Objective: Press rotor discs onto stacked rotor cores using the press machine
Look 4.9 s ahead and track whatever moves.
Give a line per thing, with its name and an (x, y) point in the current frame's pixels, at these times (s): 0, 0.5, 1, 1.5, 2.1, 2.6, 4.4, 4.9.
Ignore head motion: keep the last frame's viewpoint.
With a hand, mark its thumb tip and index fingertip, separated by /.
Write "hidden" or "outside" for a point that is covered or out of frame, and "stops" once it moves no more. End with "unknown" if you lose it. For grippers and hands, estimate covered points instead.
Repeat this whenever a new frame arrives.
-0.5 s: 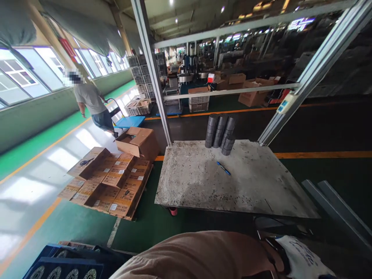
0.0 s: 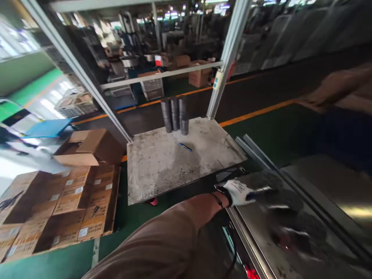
left hand: (258, 204)/(254, 197) (257, 197)/(248, 194) (258, 194)/(247, 192) (258, 193)/(247, 191) (271, 243)/(252, 222) outside/(219, 266) outside outside

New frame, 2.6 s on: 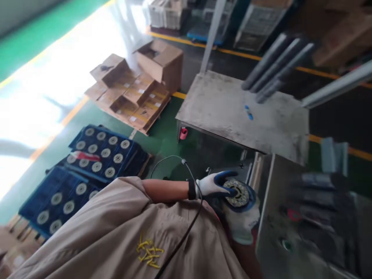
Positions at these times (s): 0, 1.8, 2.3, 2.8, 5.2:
round metal rotor core: (237, 194) (68, 180) hidden hidden hidden
round metal rotor core: (310, 230) (310, 230) (310, 230) (310, 230) outside
left hand: (237, 198)/(240, 174) (73, 175)/(65, 175) (159, 183)/(163, 175) (231, 197)/(237, 188) unknown

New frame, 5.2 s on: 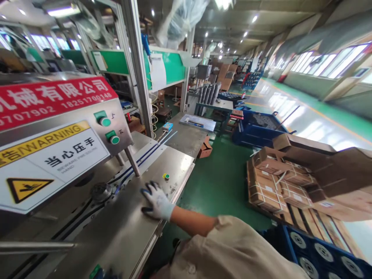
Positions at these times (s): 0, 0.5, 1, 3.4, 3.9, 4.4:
right hand: (139, 213)/(138, 190) (153, 210)/(152, 191) (133, 246)/(127, 234) outside outside (95, 204)/(104, 184)

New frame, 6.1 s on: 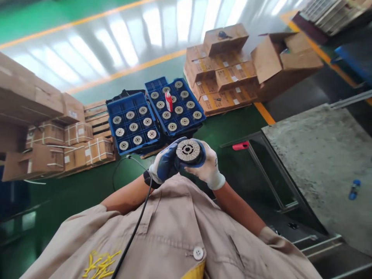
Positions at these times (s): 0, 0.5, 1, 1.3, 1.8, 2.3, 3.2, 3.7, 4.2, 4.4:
round metal rotor core: (188, 150) (132, 124) (111, 103) stops
left hand: (188, 161)/(186, 143) (142, 127)/(139, 124) (120, 107)/(114, 102) (155, 114)/(153, 110) (220, 185)/(231, 180) (338, 274)/(345, 267) outside outside outside outside
right hand: (182, 165)/(191, 142) (166, 155)/(171, 152) (180, 192)/(182, 198) (176, 181)/(179, 185) (217, 229)/(219, 224) outside outside outside outside outside

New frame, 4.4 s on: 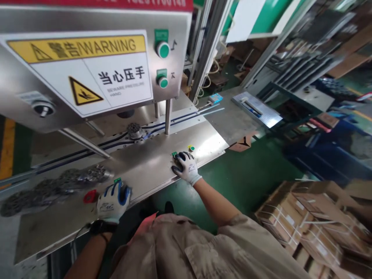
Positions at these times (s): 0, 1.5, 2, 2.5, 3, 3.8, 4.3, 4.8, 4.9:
round metal rotor core: (134, 129) (134, 129) (131, 132) (53, 263) hidden outside outside outside outside
right hand: (171, 167)/(173, 155) (132, 177)/(138, 165) (124, 138)/(132, 127) (88, 240)/(72, 218) outside outside unknown

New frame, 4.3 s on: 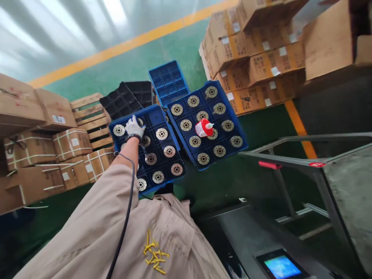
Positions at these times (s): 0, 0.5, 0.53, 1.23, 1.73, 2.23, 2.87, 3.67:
round metal rotor core: (137, 123) (153, 150) (153, 150) hidden hidden hidden hidden hidden
left hand: (147, 122)/(145, 124) (273, 223)/(287, 209) (280, 237)/(295, 225) outside outside outside outside outside

